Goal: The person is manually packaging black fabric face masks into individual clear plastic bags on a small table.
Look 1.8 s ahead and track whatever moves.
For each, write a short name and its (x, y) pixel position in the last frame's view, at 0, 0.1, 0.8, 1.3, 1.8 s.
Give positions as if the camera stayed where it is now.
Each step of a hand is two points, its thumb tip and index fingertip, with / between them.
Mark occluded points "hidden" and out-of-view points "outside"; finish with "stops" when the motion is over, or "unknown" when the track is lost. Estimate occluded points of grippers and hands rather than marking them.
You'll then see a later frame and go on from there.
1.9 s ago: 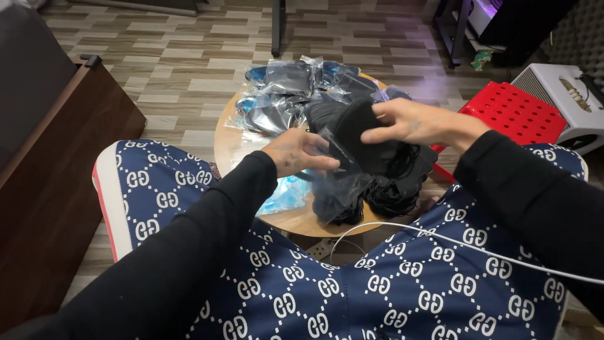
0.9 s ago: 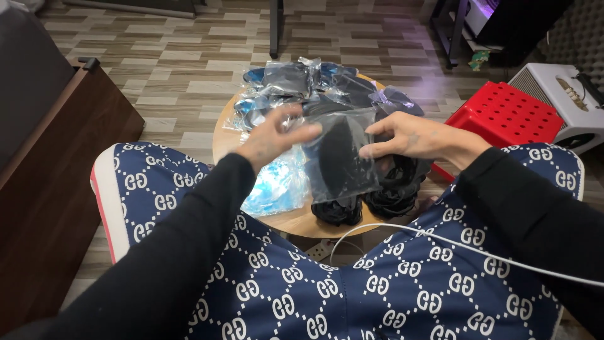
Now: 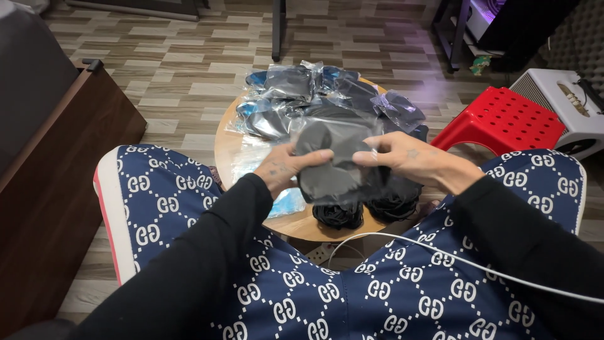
bundle of black face masks: (332, 161) (323, 154) (321, 145) (319, 141) (333, 132)
clear plastic bag: (336, 159) (329, 151) (329, 142) (326, 137) (329, 121)
left hand: (333, 156)/(322, 153) (321, 146)/(310, 145) (322, 140)/(311, 143) (313, 132)/(304, 137) (312, 119)/(314, 125)
right hand: (356, 158)/(360, 165) (366, 146)/(363, 142) (366, 132)/(363, 133) (367, 149)/(366, 149) (350, 157)/(346, 166)

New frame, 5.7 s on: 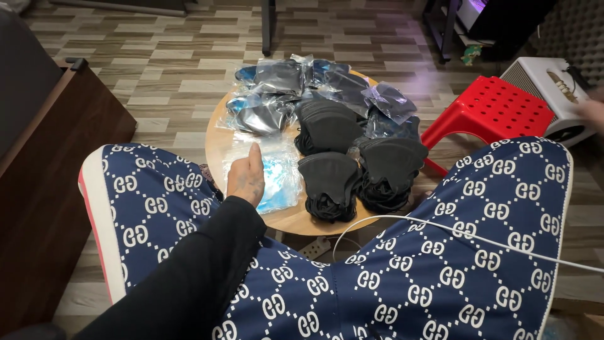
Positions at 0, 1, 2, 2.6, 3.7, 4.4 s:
black fabric face mask: (391, 161) (391, 161) (365, 153) (282, 182) (291, 188) (290, 177)
black fabric face mask: hidden hidden hidden (385, 162) (385, 162) (384, 149)
left hand: (253, 145)/(261, 177) (284, 162)/(274, 184) (318, 142)/(316, 153) (282, 167)/(274, 176) (286, 175)/(282, 184) (289, 162)/(284, 169)
right hand: (555, 98)/(562, 91) (395, 162)/(403, 137) (382, 138)/(379, 138) (388, 160)/(386, 154) (407, 162)/(414, 139) (398, 130)/(394, 131)

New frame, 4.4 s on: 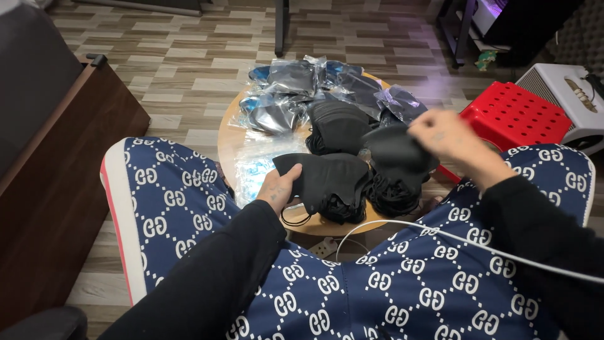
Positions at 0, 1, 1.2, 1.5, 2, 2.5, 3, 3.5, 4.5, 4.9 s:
black fabric face mask: (396, 151) (326, 183) hidden hidden hidden hidden hidden hidden hidden hidden
stack of black face masks: hidden hidden (328, 178) (329, 180) (301, 184) (306, 182) (305, 182) (297, 172) (326, 182) (327, 179)
black fabric face mask: hidden (403, 162) (403, 162) (403, 162) (403, 162) (403, 162) (400, 159) (331, 181) (324, 182) hidden
left hand: (302, 162)/(296, 169) (311, 150)/(314, 164) (293, 147)/(311, 144) (294, 147)/(313, 145) (296, 171)/(290, 178) (298, 170)/(296, 179) (298, 169)/(295, 177) (304, 167)/(305, 174) (307, 149)/(312, 166) (291, 146)/(308, 143)
right hand: (412, 132)/(408, 133) (341, 169)/(338, 173) (344, 165)/(338, 173) (342, 162)/(333, 170) (377, 156)/(378, 153) (412, 171)/(422, 146) (420, 145)/(425, 139) (353, 154)/(347, 159) (340, 161)/(337, 169) (341, 157)/(333, 172)

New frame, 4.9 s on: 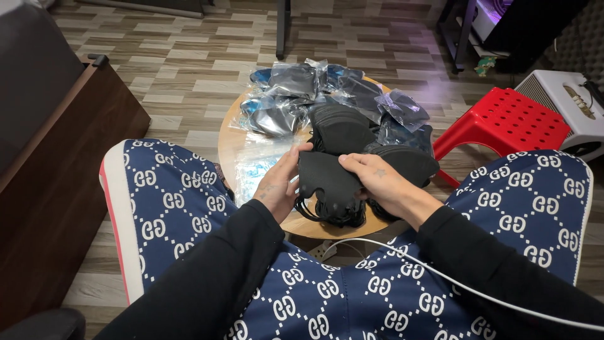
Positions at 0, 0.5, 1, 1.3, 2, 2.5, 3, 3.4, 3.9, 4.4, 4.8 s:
stack of black face masks: (327, 178) (319, 184) (310, 184) (309, 184) (299, 172) (312, 182) (328, 179) (329, 178) (310, 180) (315, 183) (314, 183)
black fabric face mask: (408, 162) (408, 162) (408, 162) (408, 162) (337, 184) (330, 182) hidden hidden hidden hidden hidden
left hand: (292, 145)/(309, 143) (308, 169)/(299, 178) (298, 170)/(293, 180) (300, 171)/(293, 180) (306, 161)/(304, 172) (308, 157)/(313, 170) (295, 144)/(315, 146) (294, 143)/(314, 144) (301, 165)/(301, 177) (308, 168)/(307, 180) (307, 168)/(307, 180)
right hand: (342, 157)/(334, 172) (355, 162)/(355, 167) (414, 174)/(423, 149) (422, 163)/(430, 150) (355, 163)/(348, 169) (344, 169)/(349, 167) (343, 160)/(340, 174) (343, 157)/(338, 174) (375, 152)/(377, 158) (410, 172)/(421, 148) (424, 155)/(427, 149)

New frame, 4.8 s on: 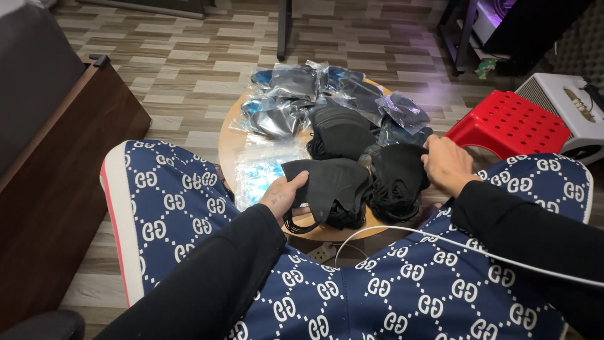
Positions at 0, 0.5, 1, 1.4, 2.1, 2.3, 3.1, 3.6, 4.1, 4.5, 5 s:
stack of black face masks: (316, 184) (314, 182) (312, 184) (326, 184) (330, 180) (330, 178) (315, 184) (314, 185) (316, 180) (315, 181) (328, 183)
black fabric face mask: (399, 164) (388, 163) (327, 183) (331, 179) hidden hidden hidden hidden hidden hidden hidden
black fabric face mask: hidden hidden hidden (408, 161) (408, 161) (408, 161) (408, 161) (398, 166) (382, 171) (329, 183) (330, 184)
left hand: (309, 169)/(309, 181) (305, 166)/(305, 175) (318, 169)/(318, 175) (307, 150)/(313, 170) (300, 145)/(316, 144) (298, 142)/(315, 143) (304, 172)/(301, 180) (307, 171)/(302, 179) (309, 166)/(306, 175) (318, 167)/(316, 174) (314, 158)/(314, 173)
right hand: (425, 157)/(429, 151) (404, 147)/(396, 147) (347, 173)/(352, 173) (345, 170)/(350, 170) (346, 160)/(339, 177) (344, 159)/(338, 176) (410, 173)/(421, 149) (421, 159)/(430, 150) (391, 149)/(386, 150) (346, 175)/(351, 171) (344, 166)/(345, 170)

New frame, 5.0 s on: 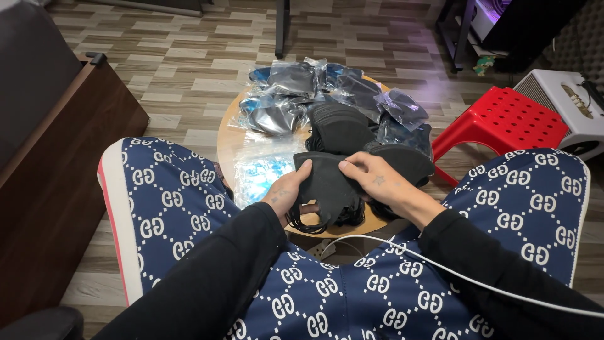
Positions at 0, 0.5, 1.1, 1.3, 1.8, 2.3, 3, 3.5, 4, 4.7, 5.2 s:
stack of black face masks: (327, 181) (329, 177) (315, 182) (314, 181) (315, 182) (313, 174) (316, 177) (328, 176) (332, 182) (313, 182) (314, 182)
black fabric face mask: (406, 161) (406, 161) (406, 161) (406, 161) (395, 162) (364, 165) (329, 177) hidden hidden hidden hidden
left hand: (312, 157)/(312, 171) (297, 144)/(315, 143) (305, 168)/(300, 174) (301, 169)/(297, 177) (303, 169)/(298, 176) (304, 163)/(302, 171) (306, 151)/(314, 168) (296, 143)/(316, 142) (320, 161)/(321, 170) (304, 166)/(300, 176) (304, 166)/(300, 176)
right hand: (342, 165)/(343, 168) (344, 159)/(335, 174) (373, 160)/(377, 162) (404, 170)/(414, 149) (418, 156)/(426, 149) (376, 147)/(372, 149) (346, 163)/(351, 161) (346, 160)/(338, 176) (342, 158)/(342, 173) (410, 169)/(421, 149) (420, 147)/(427, 143)

